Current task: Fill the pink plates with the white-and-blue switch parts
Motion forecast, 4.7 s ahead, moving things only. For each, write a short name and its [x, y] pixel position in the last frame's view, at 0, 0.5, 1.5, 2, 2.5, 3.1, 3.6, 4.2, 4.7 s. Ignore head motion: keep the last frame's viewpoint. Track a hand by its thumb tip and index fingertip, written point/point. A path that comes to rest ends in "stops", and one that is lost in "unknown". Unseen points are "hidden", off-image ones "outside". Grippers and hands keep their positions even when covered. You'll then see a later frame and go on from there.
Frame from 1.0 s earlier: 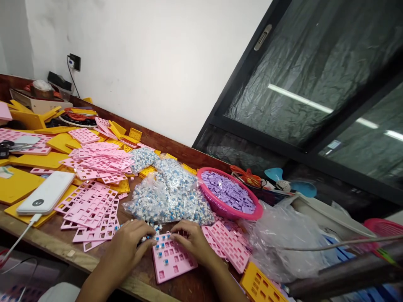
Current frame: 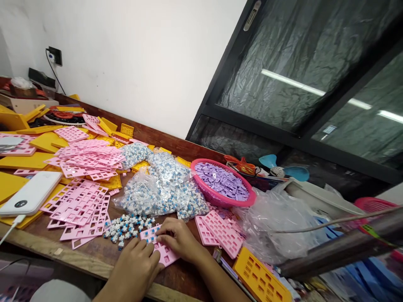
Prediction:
pink plate with square holes: [160, 247] [161, 247] [156, 251] [165, 245] [166, 249] [168, 246] [167, 244] [160, 247] [160, 247]
left hand: [156, 259]/[155, 263] [154, 262]/[152, 272] [117, 222]/[124, 218] [170, 253]/[171, 255] [158, 243]/[159, 249] [161, 240]/[160, 246] [172, 256]/[166, 248] [107, 244]/[115, 238] [114, 239]/[119, 239]
right hand: [156, 238]/[155, 238] [158, 239]/[156, 239] [130, 219]/[133, 217] [174, 215]/[174, 216] [168, 230]/[167, 229] [171, 226]/[168, 227] [170, 225]/[169, 227] [127, 254]/[121, 252] [136, 246]/[131, 247]

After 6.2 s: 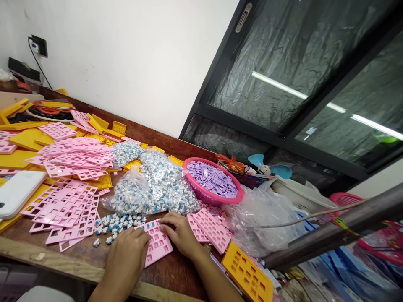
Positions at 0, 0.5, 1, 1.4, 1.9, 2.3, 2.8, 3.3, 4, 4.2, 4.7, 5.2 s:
pink plate with square holes: [152, 242] [153, 244] [152, 243] [150, 243] [149, 243] [142, 246] [142, 246] [147, 245] stops
left hand: [145, 239]/[151, 243] [146, 241]/[153, 245] [145, 240]/[149, 243] [146, 245]/[150, 245] [97, 235]/[103, 235] [92, 241]/[99, 240] [98, 222]/[108, 210] [147, 254]/[151, 254] [150, 254]/[151, 255] [150, 261]/[151, 256] [153, 267]/[153, 266] [98, 229]/[101, 221]
right hand: [161, 226]/[157, 224] [164, 223]/[157, 225] [162, 225]/[158, 226] [161, 224]/[159, 226] [161, 225]/[159, 224] [121, 251]/[116, 244] [130, 225]/[128, 223] [150, 235]/[147, 232] stops

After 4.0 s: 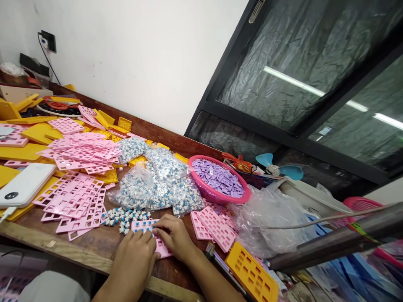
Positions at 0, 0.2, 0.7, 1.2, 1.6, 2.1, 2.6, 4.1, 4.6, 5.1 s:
left hand: [155, 248]/[156, 249] [154, 254]/[155, 249] [157, 260]/[157, 260] [104, 222]/[107, 214] [101, 217]/[107, 214] [92, 206]/[96, 200] [151, 238]/[158, 237] [152, 239]/[154, 247] [150, 241]/[150, 246] [110, 215]/[115, 213]
right hand: [153, 229]/[151, 228] [153, 229]/[150, 228] [153, 228]/[151, 228] [154, 227]/[152, 228] [111, 231]/[109, 224] [104, 234]/[103, 227] [165, 227]/[166, 225] [157, 230]/[155, 228] [157, 229]/[155, 225] [157, 228]/[156, 224]

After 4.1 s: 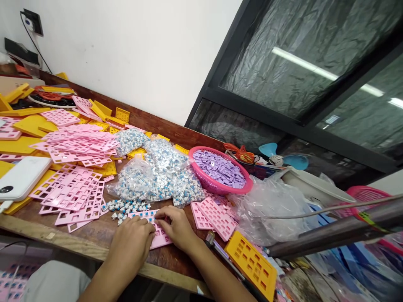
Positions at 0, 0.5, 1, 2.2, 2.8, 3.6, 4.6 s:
pink plate with square holes: [149, 230] [151, 231] [148, 230] [152, 230] [156, 229] [155, 229] [138, 232]
left hand: [152, 231]/[154, 238] [150, 232]/[151, 237] [108, 208]/[114, 206] [150, 222]/[156, 223] [155, 224]/[159, 226] [152, 227]/[154, 230] [110, 203]/[113, 202]
right hand: [157, 221]/[155, 220] [157, 220]/[155, 217] [157, 220]/[156, 216] [161, 219]/[160, 215] [163, 219]/[161, 219] [163, 218]/[162, 222] [121, 230]/[121, 224]

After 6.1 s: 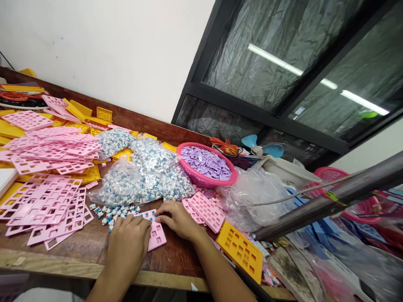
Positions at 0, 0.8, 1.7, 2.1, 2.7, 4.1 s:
pink plate with square holes: [145, 232] [139, 231] [134, 236] [134, 236] [142, 231] [139, 230]
left hand: [149, 225]/[151, 227] [151, 233]/[156, 229] [93, 217]/[107, 206] [81, 216]/[88, 210] [146, 243]/[153, 243] [148, 237]/[151, 237]
right hand: [156, 219]/[155, 218] [154, 219]/[153, 217] [107, 238]/[103, 233] [104, 240]/[103, 236] [159, 226]/[159, 221] [154, 225]/[156, 224]

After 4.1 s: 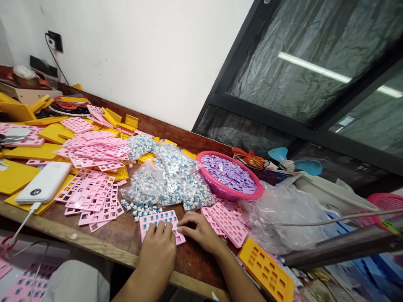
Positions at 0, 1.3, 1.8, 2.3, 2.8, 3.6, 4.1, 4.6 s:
pink plate with square holes: [161, 230] [160, 232] [159, 229] [158, 229] [159, 232] [160, 231] [144, 273] outside
left hand: [171, 238]/[174, 238] [156, 225]/[165, 220] [176, 234]/[178, 236] [175, 232]/[179, 231] [161, 237]/[167, 221] [159, 247]/[162, 216] [135, 294]/[146, 256] outside
right hand: [177, 228]/[178, 227] [180, 218]/[179, 214] [173, 244]/[180, 240] [179, 239]/[180, 241] [178, 243]/[177, 240] [168, 266]/[168, 234] [212, 224]/[207, 211] [197, 224]/[193, 213]

